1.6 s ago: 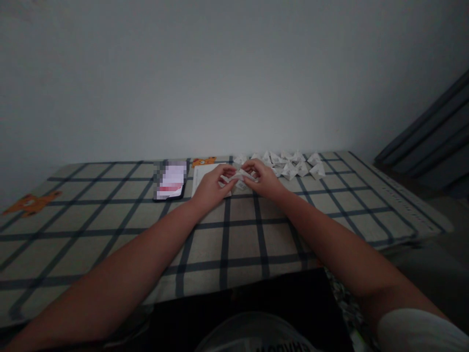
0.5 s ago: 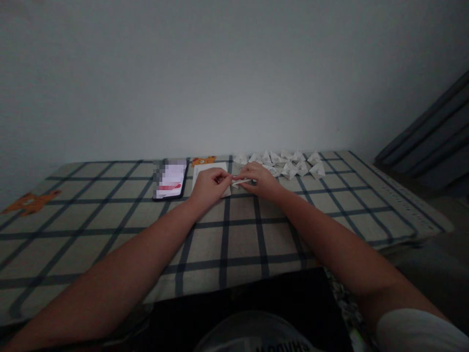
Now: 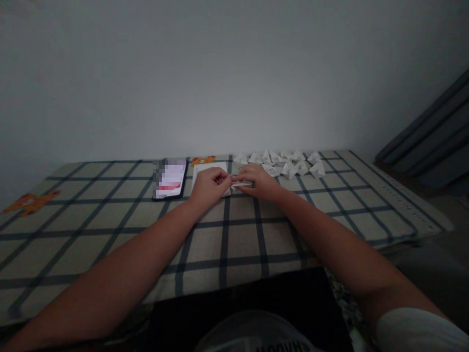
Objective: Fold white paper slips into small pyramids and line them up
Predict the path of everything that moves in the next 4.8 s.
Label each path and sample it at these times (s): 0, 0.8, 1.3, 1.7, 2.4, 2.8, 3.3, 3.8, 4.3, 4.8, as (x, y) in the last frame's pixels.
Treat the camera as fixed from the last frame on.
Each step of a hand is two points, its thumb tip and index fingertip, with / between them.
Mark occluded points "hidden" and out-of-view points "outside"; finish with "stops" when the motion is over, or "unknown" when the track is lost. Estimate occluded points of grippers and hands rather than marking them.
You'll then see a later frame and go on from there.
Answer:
folded white paper slip: (240, 185) (240, 179) (239, 184) (235, 177) (235, 171) (235, 165) (232, 170) (235, 169) (236, 170) (237, 172)
left hand: (231, 177)/(229, 182) (237, 178)/(237, 180) (238, 180)/(240, 180) (238, 178)/(235, 175) (230, 169)/(235, 170) (232, 172)/(231, 166) (222, 170)/(229, 160) (229, 173)/(231, 161) (230, 173)/(232, 163) (233, 175)/(233, 169)
right hand: (237, 188)/(233, 183) (245, 174)/(240, 166) (241, 176)/(239, 175) (242, 175)/(240, 176) (244, 170)/(241, 170) (247, 170)/(244, 165) (246, 174)/(240, 168) (246, 173)/(241, 166) (247, 172)/(240, 166) (245, 173)/(240, 170)

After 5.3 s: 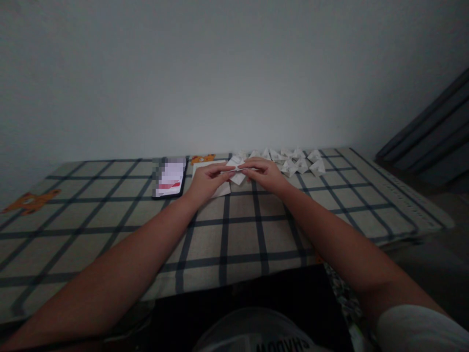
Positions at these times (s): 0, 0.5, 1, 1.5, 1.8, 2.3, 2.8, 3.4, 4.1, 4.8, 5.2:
folded white paper slip: (237, 170) (237, 171) (237, 179) (237, 180) (236, 176) (241, 179) (244, 172) (244, 170) (239, 164) (236, 163) (235, 164)
left hand: (233, 174)/(234, 168) (234, 174)/(235, 171) (235, 175)/(235, 161) (235, 174)/(234, 164) (232, 172)/(231, 161) (236, 176)/(235, 172) (235, 175)/(232, 174) (236, 177)/(230, 176) (235, 174)/(230, 176) (233, 173)/(225, 175) (234, 175)/(226, 176)
right hand: (244, 172)/(238, 169) (244, 171)/(239, 172) (241, 175)/(238, 178) (241, 174)/(238, 164) (243, 167)/(243, 174) (244, 167)/(246, 175) (248, 160)/(245, 160) (240, 176)/(242, 178) (242, 167)/(244, 176) (241, 170)/(244, 181) (243, 166)/(245, 182)

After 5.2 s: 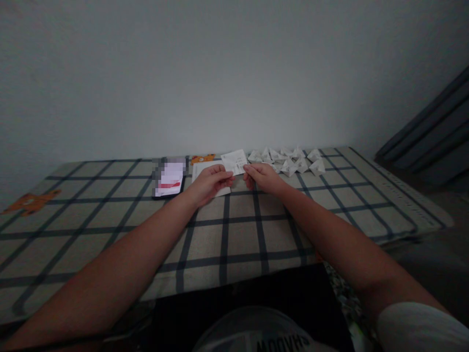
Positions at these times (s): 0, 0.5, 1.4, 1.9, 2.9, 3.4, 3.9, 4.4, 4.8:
folded white paper slip: (234, 163) (236, 169) (233, 168) (235, 165) (236, 164) (236, 167) (236, 173) (235, 179) (236, 184)
left hand: (234, 174)/(225, 176) (235, 173)/(232, 175) (231, 169)/(229, 175) (233, 171)/(233, 171) (234, 174)/(232, 169) (234, 174)/(233, 170) (235, 175)/(232, 158) (239, 177)/(237, 175) (238, 181)/(235, 182)
right hand: (243, 165)/(245, 181) (241, 174)/(247, 184) (241, 172)/(247, 182) (244, 165)/(242, 167) (245, 171)/(241, 169) (243, 172)/(242, 174) (242, 172)/(242, 173) (240, 178)/(242, 172) (239, 180)/(240, 176)

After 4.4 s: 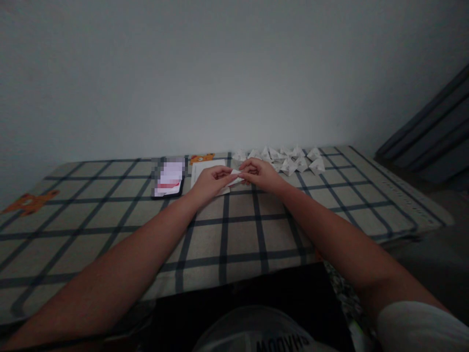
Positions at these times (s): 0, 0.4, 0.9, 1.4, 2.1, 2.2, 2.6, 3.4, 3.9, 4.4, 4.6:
left hand: (238, 176)/(237, 175) (237, 180)/(235, 182) (238, 178)/(236, 180) (240, 183)/(239, 184) (239, 183)/(237, 184) (238, 183)/(236, 184) (237, 177)/(234, 179) (233, 172)/(229, 175) (234, 173)/(230, 174) (240, 179)/(234, 180) (236, 174)/(235, 177)
right hand: (239, 177)/(241, 171) (238, 179)/(240, 175) (240, 171)/(243, 174) (241, 172)/(250, 175) (243, 171)/(250, 174) (243, 169)/(249, 174) (241, 168)/(245, 180) (237, 177)/(242, 187) (237, 177)/(244, 186) stops

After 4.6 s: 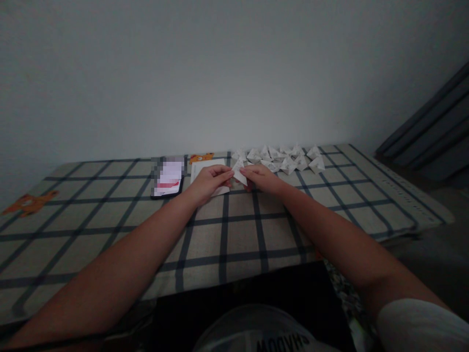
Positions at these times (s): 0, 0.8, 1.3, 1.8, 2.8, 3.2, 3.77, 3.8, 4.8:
left hand: (235, 173)/(234, 176) (238, 175)/(239, 177) (235, 175)/(237, 169) (232, 174)/(236, 161) (233, 170)/(235, 168) (236, 174)/(237, 171) (235, 172)/(236, 169) (235, 171)/(236, 169) (235, 174)/(234, 175)
right hand: (240, 170)/(246, 184) (236, 182)/(239, 182) (237, 176)/(239, 175) (245, 173)/(237, 172) (237, 178)/(239, 175) (237, 179)/(245, 174) (238, 172)/(241, 173) (239, 172)/(242, 172) (237, 174)/(240, 176)

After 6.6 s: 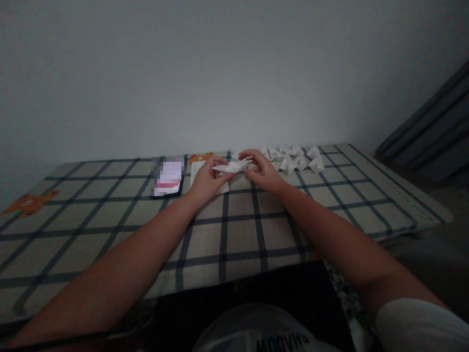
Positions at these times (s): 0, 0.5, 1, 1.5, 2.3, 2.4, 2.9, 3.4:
left hand: (234, 176)/(226, 164) (235, 175)/(229, 165) (234, 171)/(228, 160) (232, 169)/(233, 169) (235, 173)/(234, 170) (234, 172)/(235, 170) (235, 169)/(236, 167) (230, 173)/(232, 161)
right hand: (245, 171)/(240, 158) (238, 172)/(239, 172) (238, 173)/(238, 165) (237, 178)/(231, 165) (237, 176)/(242, 175) (237, 175)/(240, 172) (240, 173)/(241, 174) (241, 171)/(238, 166)

